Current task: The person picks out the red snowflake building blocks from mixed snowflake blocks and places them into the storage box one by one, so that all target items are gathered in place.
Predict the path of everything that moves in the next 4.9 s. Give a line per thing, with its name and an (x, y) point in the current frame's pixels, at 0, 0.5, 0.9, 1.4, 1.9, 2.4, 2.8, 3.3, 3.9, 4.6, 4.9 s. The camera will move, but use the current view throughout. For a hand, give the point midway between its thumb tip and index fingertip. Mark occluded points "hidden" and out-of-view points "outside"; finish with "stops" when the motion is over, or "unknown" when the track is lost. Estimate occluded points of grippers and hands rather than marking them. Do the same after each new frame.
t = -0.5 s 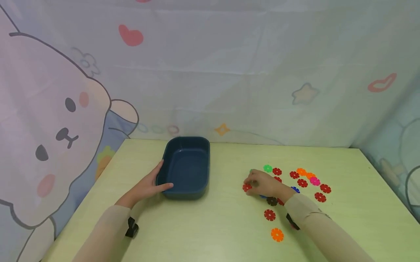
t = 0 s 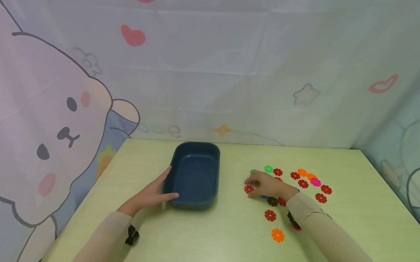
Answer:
dark blue storage box: (193, 175) (197, 180) stops
red snowflake block: (249, 189) (249, 189) (250, 188) (250, 188) (248, 181) (222, 169) (199, 179) (190, 187) (186, 198) stops
right hand: (242, 187) (243, 187) (244, 187) (243, 187) (242, 180) (217, 169) (196, 179) (188, 186) (185, 195) (186, 198) (185, 192)

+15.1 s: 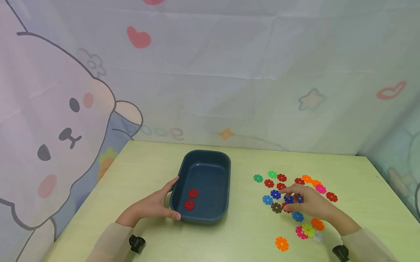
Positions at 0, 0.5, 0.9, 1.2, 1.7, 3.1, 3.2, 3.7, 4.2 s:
red snowflake block: (287, 207) (287, 207) (287, 207) (287, 207) (288, 207) (288, 208) (288, 206) (274, 188) (242, 176)
right hand: (276, 195) (278, 202) (278, 204) (278, 204) (278, 205) (277, 206) (276, 203) (266, 187) (236, 176)

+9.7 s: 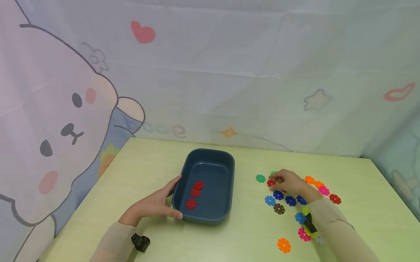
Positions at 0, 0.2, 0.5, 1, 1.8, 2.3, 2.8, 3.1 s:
red snowflake block: (271, 183) (271, 183) (272, 183) (271, 180) (272, 179) (271, 171) (258, 165) hidden
right hand: (264, 181) (264, 181) (264, 182) (264, 179) (264, 178) (263, 169) (251, 164) unknown

